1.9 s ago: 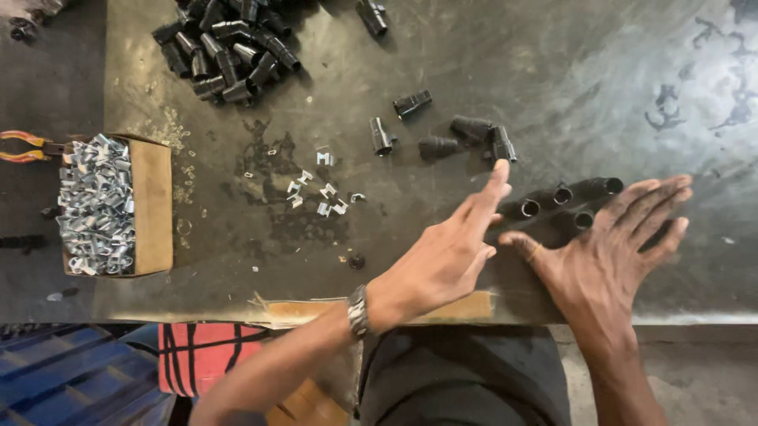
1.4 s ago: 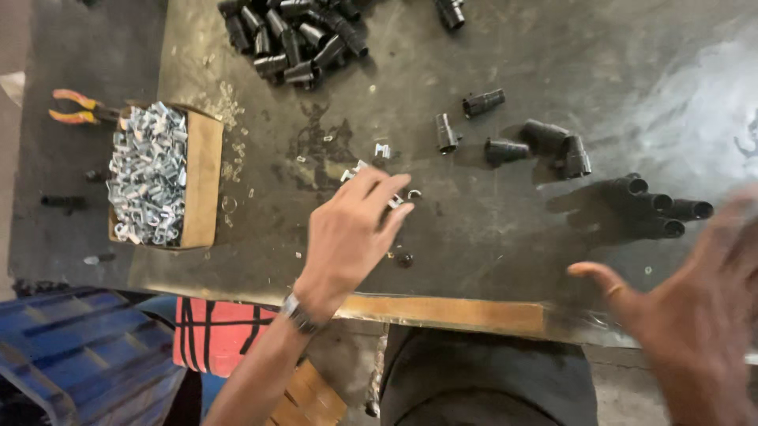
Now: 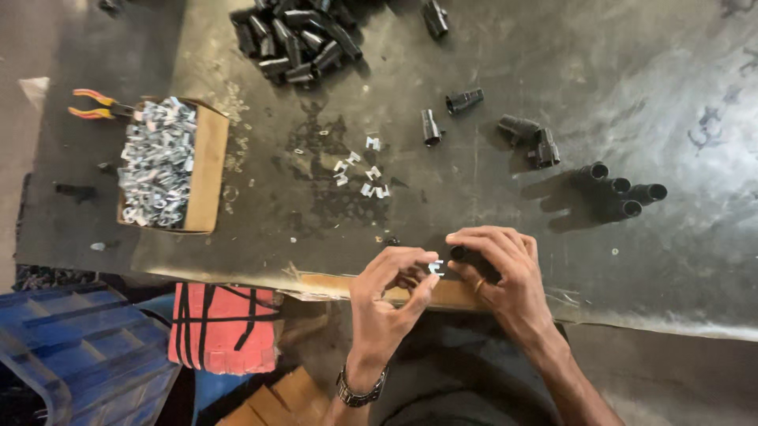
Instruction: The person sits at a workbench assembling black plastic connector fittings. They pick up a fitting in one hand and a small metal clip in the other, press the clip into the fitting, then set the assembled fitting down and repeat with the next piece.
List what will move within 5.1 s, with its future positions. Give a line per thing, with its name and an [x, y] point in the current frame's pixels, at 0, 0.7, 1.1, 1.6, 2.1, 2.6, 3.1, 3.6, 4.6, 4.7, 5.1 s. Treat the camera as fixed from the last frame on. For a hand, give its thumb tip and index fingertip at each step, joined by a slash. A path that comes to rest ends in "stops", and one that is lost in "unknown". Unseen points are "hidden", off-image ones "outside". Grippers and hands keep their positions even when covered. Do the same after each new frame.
black plastic fitting: [469, 257] [465, 262] [473, 261] [558, 202] [552, 199] stops
black plastic fitting: [518, 128] [518, 128] [518, 128] [518, 128] [518, 128] [510, 191] [473, 264] [468, 269] [509, 239] stops
small metal clip: [383, 192] [383, 192] [383, 192] [383, 192] [393, 208] [398, 234] [435, 263] [453, 270] hidden hidden hidden
small metal clip: [367, 189] [367, 189] [367, 189] [367, 189] [367, 189] [367, 189] [367, 189] [367, 189] [367, 189] [367, 189] [373, 216]
left hand: [432, 277]/[431, 255] [447, 273]/[446, 252] [462, 272]/[463, 239] [381, 236]/[364, 203] [400, 213]/[393, 203] [405, 231]/[399, 226] [436, 271]/[435, 247] [454, 281]/[450, 258] [373, 217]/[364, 193] [372, 207]/[360, 184] [375, 221]/[368, 201]
right hand: [453, 268]/[454, 241] [458, 277]/[454, 247] [468, 275]/[467, 243] [537, 225]/[573, 181] [519, 214]/[543, 179] [490, 204]/[521, 182] [462, 279]/[468, 246] [464, 280]/[467, 248] [490, 255]/[535, 210] [491, 269]/[531, 221] [544, 140]/[569, 125]

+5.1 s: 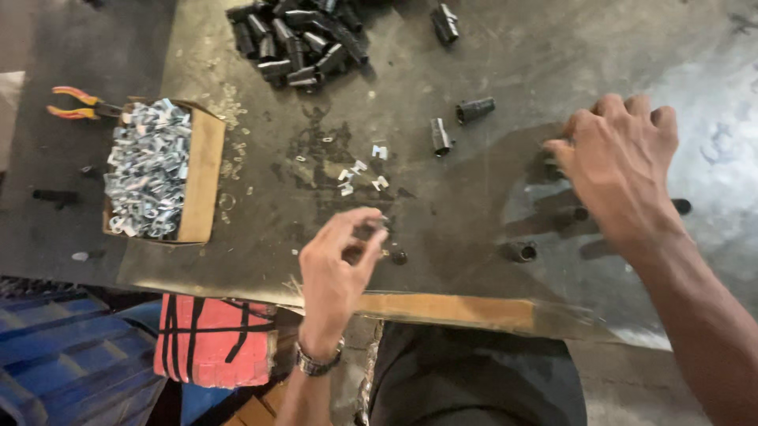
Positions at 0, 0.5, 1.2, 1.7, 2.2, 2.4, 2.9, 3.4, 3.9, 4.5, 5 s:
black plastic fitting: [561, 160] [578, 158] [490, 241] [477, 239] [549, 147] [558, 123] stops
black plastic fitting: [441, 136] [441, 136] [441, 136] [441, 136] [441, 136] [441, 136] [438, 135] [446, 201] [453, 256] [457, 254] [456, 236]
small metal clip: [381, 227] [410, 237] [467, 250] [468, 237] hidden hidden hidden hidden hidden hidden hidden
small metal clip: [379, 182] [379, 182] [379, 182] [379, 182] [379, 182] [379, 182] [384, 192] [394, 239] [425, 263] [440, 265] hidden
left hand: [382, 233]/[375, 212] [414, 247]/[407, 225] [471, 261]/[468, 234] [475, 260]/[466, 205] [394, 235]/[385, 212] [370, 232]/[362, 209] [389, 202]/[388, 189] [403, 250]/[397, 225] [426, 279]/[414, 244] [445, 275]/[439, 253] [452, 266]/[446, 216]
right hand: [551, 150]/[575, 135] [553, 172]/[581, 140] [489, 261]/[486, 226] [483, 258]/[491, 212] [547, 162]/[554, 131] [548, 136]/[560, 111] [471, 140]/[435, 122] [444, 218]/[437, 193] [454, 273]/[444, 239] [456, 272]/[453, 237] [451, 255]/[450, 221]

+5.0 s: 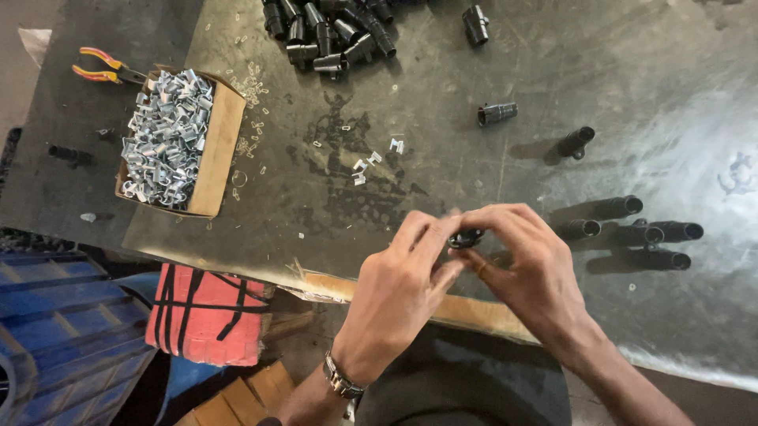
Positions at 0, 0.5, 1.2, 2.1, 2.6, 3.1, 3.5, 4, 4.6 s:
black plastic fitting: [582, 230] [582, 230] [582, 230] [582, 230] [582, 230] [582, 230] [582, 230] [582, 230] [610, 198]
black plastic fitting: [527, 260] [527, 260] [527, 260] [527, 260] [527, 260] [527, 260] [527, 260] [527, 260] [553, 177]
black plastic fitting: [465, 238] [541, 170] hidden [543, 176] [543, 176] [543, 176] [543, 176] [543, 176] [573, 155]
black plastic fitting: [496, 114] [496, 114] [496, 114] [496, 253] [481, 264] [477, 260] [481, 197] [512, 207] [559, 166]
black plastic fitting: [621, 207] [621, 207] [621, 207] [621, 207] [621, 207] [621, 207] [621, 207] [621, 207] [663, 187]
black plastic fitting: [641, 235] [641, 235] [641, 235] [641, 235] [641, 235] [641, 235] [641, 235] [641, 235] [641, 201]
black plastic fitting: [681, 232] [681, 232] [681, 232] [681, 232] [681, 232] [681, 232] [681, 232] [681, 232] [700, 194]
black plastic fitting: [668, 260] [668, 260] [668, 260] [668, 260] [668, 260] [668, 260] [668, 260] [668, 260] [652, 221]
small metal clip: [374, 159] [374, 159] hidden [443, 246] [464, 271] hidden hidden hidden hidden
left hand: [459, 267]/[460, 216] [378, 213]/[362, 183] [384, 162]/[383, 158] [446, 259]/[453, 231] [464, 284]/[461, 256] [475, 282]/[469, 228] [483, 212]/[478, 189] [500, 282]/[486, 153] [577, 204]/[569, 91]
right hand: [459, 256]/[462, 221] [537, 190]/[543, 158] [507, 126]/[505, 87] [487, 268]/[491, 230] [472, 277]/[479, 242] [473, 278]/[482, 241] [538, 273]/[625, 235] [529, 285]/[690, 254] [580, 211]/[744, 193]

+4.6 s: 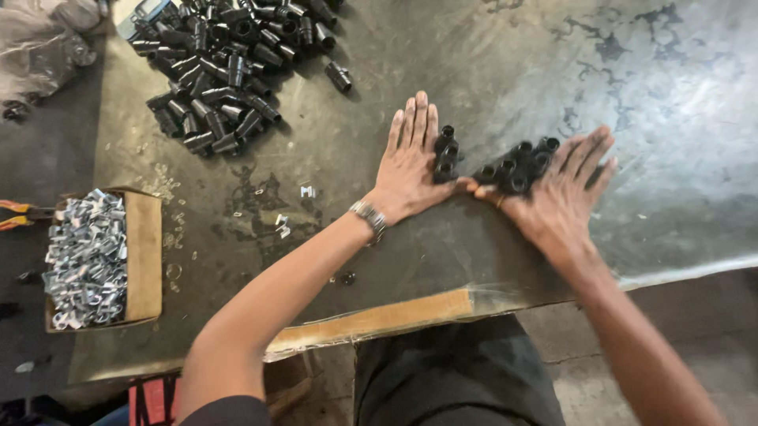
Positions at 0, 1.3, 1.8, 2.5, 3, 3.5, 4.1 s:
bunch of black plastic fittings: hidden hidden hidden [341, 94] [331, 120] stops
handful of metal clips: hidden hidden hidden hidden hidden [80, 220] [199, 205]
left hand: [474, 187]/[428, 103] outside outside [388, 119]/[363, 71] [103, 207]/[51, 186] [132, 227]/[105, 216] [212, 195]/[201, 190]
right hand: [476, 192]/[584, 135] outside outside [488, 47]/outside [366, 212]/[354, 140] [369, 198]/[360, 142] [376, 198]/[377, 165]

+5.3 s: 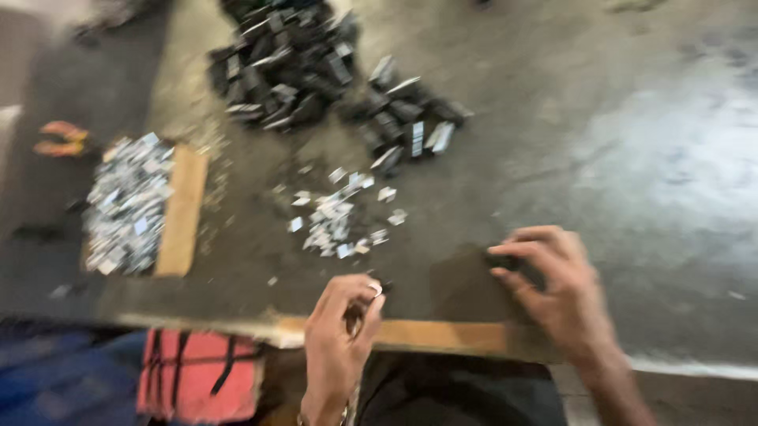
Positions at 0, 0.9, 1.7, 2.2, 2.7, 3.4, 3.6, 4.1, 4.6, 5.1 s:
black plastic fitting: [509, 260] [478, 275] [523, 257] [599, 197] stops
black plastic fitting: [439, 137] [439, 137] [439, 137] [439, 137] [457, 213] [452, 299] [447, 301] [440, 302] stops
small metal clip: [375, 288] [459, 286] hidden hidden hidden hidden hidden hidden hidden hidden
small metal clip: hidden [344, 288] [344, 288] [342, 290] [349, 284] [411, 301] [412, 298] [424, 303] [424, 305] hidden
left hand: [382, 300]/[373, 289] [460, 295]/[455, 274] [455, 291]/[435, 242] [357, 288]/[347, 274] [357, 294]/[347, 282] [419, 302]/[409, 291] [424, 304]/[418, 288] [429, 313]/[424, 291] [429, 315]/[423, 294] [432, 313]/[434, 283]
right hand: [496, 274]/[496, 249] [476, 291]/[479, 260] [508, 272]/[517, 244] [509, 229]/[515, 197] [468, 229]/[466, 200] [443, 312]/[447, 282] stops

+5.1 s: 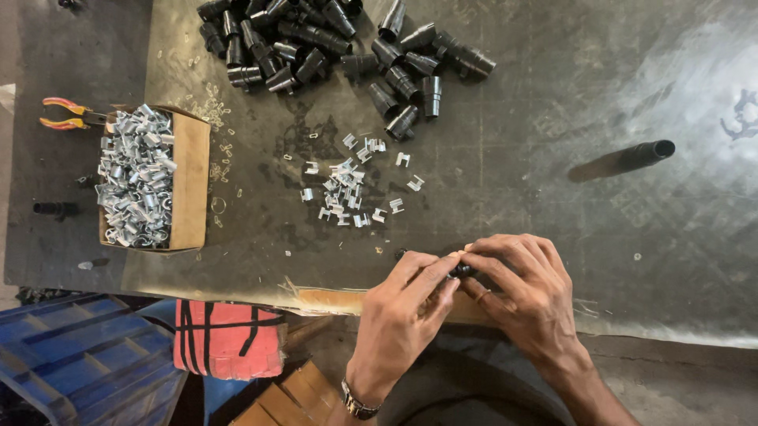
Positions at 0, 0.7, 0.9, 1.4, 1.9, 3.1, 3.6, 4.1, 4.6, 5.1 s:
black plastic fitting: [461, 269] [456, 268] [491, 262] [543, 239] [601, 212] stops
black plastic fitting: [402, 121] [402, 121] [402, 121] [402, 121] [417, 160] [459, 266] [523, 229] [588, 201] [581, 200] [581, 200]
black plastic fitting: [431, 96] [431, 96] [431, 96] [431, 96] [431, 96] [431, 96] [431, 96] [431, 96] [431, 96] [430, 114]
small metal clip: [379, 215] [379, 215] [379, 215] [379, 215] [370, 239] [445, 271] hidden hidden hidden hidden
small metal clip: [396, 206] [396, 206] [396, 206] [396, 206] [396, 206] [396, 206] [396, 206] [396, 206] [399, 214] [389, 241]
left hand: [454, 284]/[456, 253] [459, 286]/[447, 232] [447, 288]/[419, 227] [378, 240]/[369, 215] [376, 251]/[365, 246] [454, 281]/[446, 254] [392, 257]/[364, 217] [400, 222]/[385, 195] [402, 223]/[394, 208] [394, 254]/[385, 230]
right hand: [468, 281]/[469, 257] [463, 279]/[464, 253] [478, 271]/[492, 245] [509, 243]/[535, 205] [437, 164]/[423, 137] [462, 279]/[462, 249] [520, 247]/[541, 221] [588, 222]/[610, 206] [565, 234]/[605, 213] [447, 131]/[433, 115]

